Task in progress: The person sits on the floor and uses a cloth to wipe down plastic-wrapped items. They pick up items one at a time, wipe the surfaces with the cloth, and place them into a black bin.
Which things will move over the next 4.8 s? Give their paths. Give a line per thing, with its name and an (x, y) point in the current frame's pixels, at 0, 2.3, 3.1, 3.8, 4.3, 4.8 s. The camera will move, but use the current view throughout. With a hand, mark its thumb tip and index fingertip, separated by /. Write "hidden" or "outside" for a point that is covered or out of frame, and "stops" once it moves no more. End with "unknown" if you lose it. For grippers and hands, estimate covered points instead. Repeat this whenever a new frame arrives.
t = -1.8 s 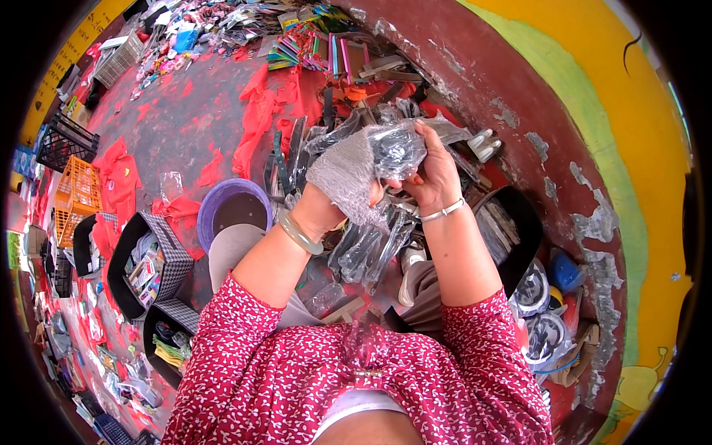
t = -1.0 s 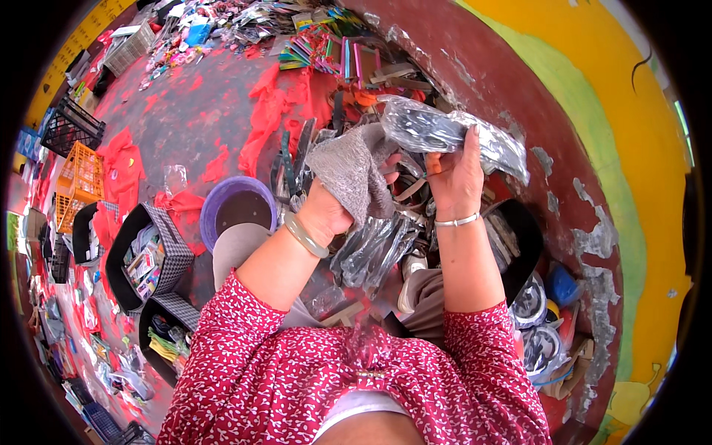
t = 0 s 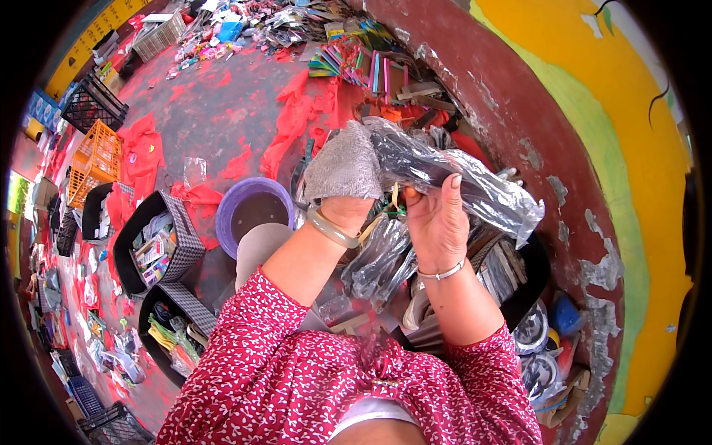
grey cloth: (344, 167) (391, 192) (422, 213) (374, 165) (311, 164) (319, 178)
plastic-wrapped dark belt: (451, 178) (561, 210) (471, 297) hidden hidden hidden
plastic-wrapped dark belt: hidden hidden hidden hidden (394, 262) (424, 222)
left hand: (351, 127)/(383, 126) (412, 192)/(412, 187) (432, 231)/(437, 204) (367, 150)/(382, 135) (293, 124)/(337, 109) (330, 157)/(349, 155)
right hand: (459, 173)/(440, 153) (561, 214)/(556, 212) (485, 297)/(486, 296) (482, 219)/(482, 213) (377, 261)/(380, 273) (427, 227)/(418, 222)

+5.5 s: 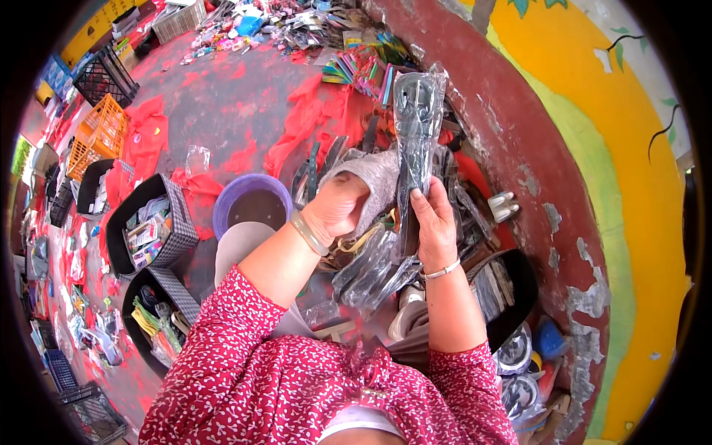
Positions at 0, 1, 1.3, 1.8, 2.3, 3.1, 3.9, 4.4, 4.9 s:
grey cloth: (370, 181) (349, 167) (330, 147) (307, 137) (322, 140) (305, 126) (335, 140) (376, 169) (347, 151)
plastic-wrapped dark belt: (416, 156) (365, 151) (370, 179) (364, 184) (375, 189) (388, 186) (378, 168) (399, 195) (400, 198)
left hand: (383, 169)/(402, 159) (373, 156)/(377, 145) (347, 133)/(354, 118) (310, 106)/(349, 122) (360, 146)/(367, 119) (270, 97)/(289, 94) (335, 114)/(353, 110) (367, 138)/(398, 143) (328, 111)/(370, 110)
right hand: (416, 191)/(413, 178) (380, 217)/(387, 212) (378, 226)/(383, 218) (374, 231)/(372, 218) (385, 234)/(394, 225) (404, 232)/(395, 223) (382, 220)/(407, 171) (399, 205)/(404, 193) (408, 205)/(407, 194)

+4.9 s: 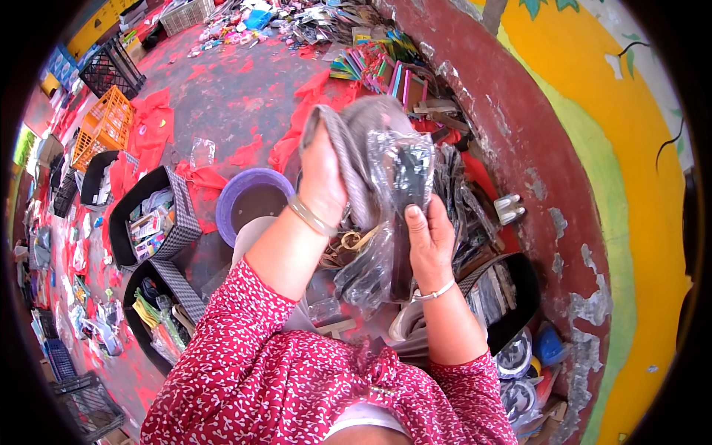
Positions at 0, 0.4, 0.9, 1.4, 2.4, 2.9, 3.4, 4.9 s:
grey cloth: (350, 150) (394, 160) (413, 186) (411, 191) (432, 226) (424, 250) (412, 231) (411, 198)
plastic-wrapped dark belt: (403, 200) (416, 204) (426, 225) (443, 211) (458, 217) (472, 233) (475, 225) (471, 186)
left hand: (331, 108)/(375, 109) (403, 158)/(417, 157) (432, 191)/(446, 177) (436, 218)/(442, 186) (448, 248)/(453, 239) (430, 281)/(440, 271) (426, 248)/(429, 245) (429, 227)/(436, 200)
right hand: (411, 207)/(411, 196) (422, 200)/(417, 187) (458, 189)/(447, 175) (481, 181)/(467, 168) (493, 180)/(469, 176) (536, 190)/(516, 185) (556, 203)/(539, 190) (471, 186)/(465, 180)

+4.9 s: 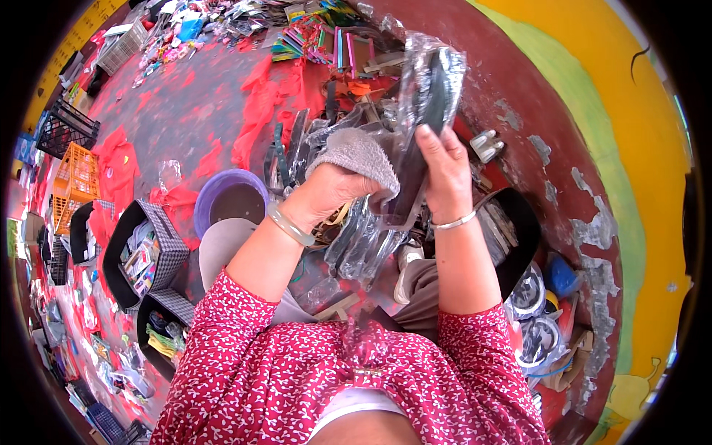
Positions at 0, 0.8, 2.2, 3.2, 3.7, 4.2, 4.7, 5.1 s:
grey cloth: (358, 158) (342, 148) (374, 164) (369, 173) (366, 162) (367, 170) (364, 161) (341, 136)
plastic-wrapped dark belt: (423, 128) (423, 153) (430, 158) (447, 142) (430, 141) (446, 147) (454, 145) (386, 136)
left hand: (384, 183)/(388, 152) (365, 152)/(370, 154) (404, 174)/(401, 164) (399, 194)/(400, 170) (389, 171)/(394, 163) (397, 181)/(402, 171) (386, 177)/(389, 166) (349, 148)/(369, 115)
right hand: (422, 128)/(415, 123) (453, 121)/(436, 120) (465, 121)/(448, 125) (460, 123)/(449, 122) (446, 123)/(433, 120) (464, 124)/(452, 121) (483, 118)/(469, 118) (386, 146)/(385, 143)

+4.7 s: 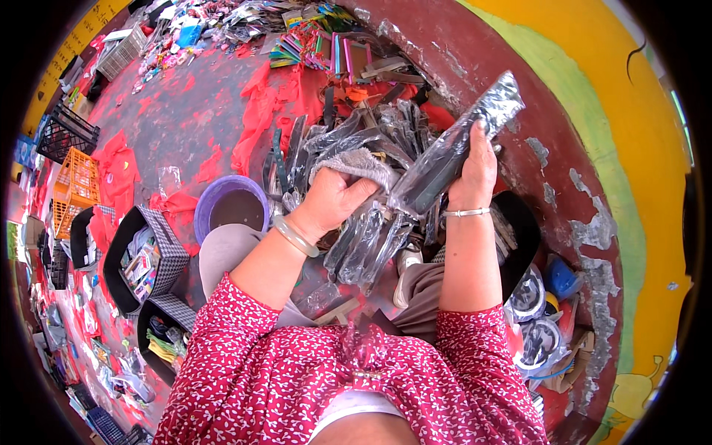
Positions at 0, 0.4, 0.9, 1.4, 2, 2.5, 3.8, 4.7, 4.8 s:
grey cloth: (362, 167) (338, 144) (321, 145) (324, 167) (362, 197) (355, 167) (293, 131) (251, 123) (240, 114)
plastic-wrapped dark belt: (451, 150) (383, 143) (357, 159) (378, 156) (422, 137) (447, 142) (344, 165) (331, 182) (341, 183)
left hand: (383, 183)/(386, 172) (346, 155)/(366, 121) (327, 135)/(355, 142) (360, 157)/(375, 158) (396, 199)/(398, 201) (381, 178)/(391, 157) (331, 146)/(329, 99) (224, 96)/(257, 81) (234, 100)/(256, 75)
right hand: (479, 123)/(465, 123) (383, 152)/(383, 149) (357, 171)/(356, 165) (381, 163)/(374, 157) (431, 135)/(416, 148) (462, 125)/(445, 126) (341, 195)/(346, 172) (335, 203)/(330, 204) (342, 205)/(336, 203)

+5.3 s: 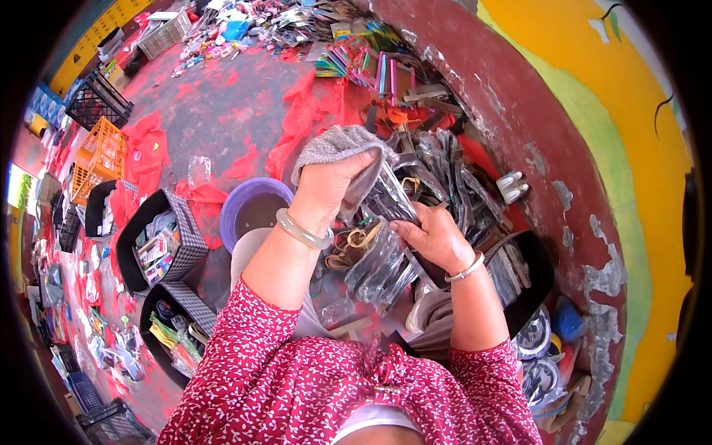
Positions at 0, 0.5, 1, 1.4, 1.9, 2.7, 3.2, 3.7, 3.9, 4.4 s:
grey cloth: (345, 154) (312, 140) (383, 176) (361, 169) (366, 173) (375, 181) (347, 160) (422, 199) stops
plastic-wrapped dark belt: (395, 209) (403, 195) (406, 155) (401, 181) (399, 182) (415, 181) (449, 184) (454, 168) (459, 178) (461, 182)
left hand: (373, 151)/(374, 144) (294, 106)/(314, 103) (406, 184)/(407, 154) (384, 153)/(402, 150) (360, 140)/(390, 140) (412, 178)/(415, 170) (337, 126)/(358, 131) (443, 220)/(442, 187) (441, 207)/(443, 193) (440, 211)/(445, 201)
right hand: (395, 225)/(404, 226) (410, 223)/(409, 230) (412, 199)/(448, 148) (397, 201)/(396, 185) (411, 191)/(396, 181) (427, 184)/(416, 175) (477, 173)/(460, 180) (463, 175)/(454, 168) (474, 176)/(459, 167) (489, 168)/(473, 163)

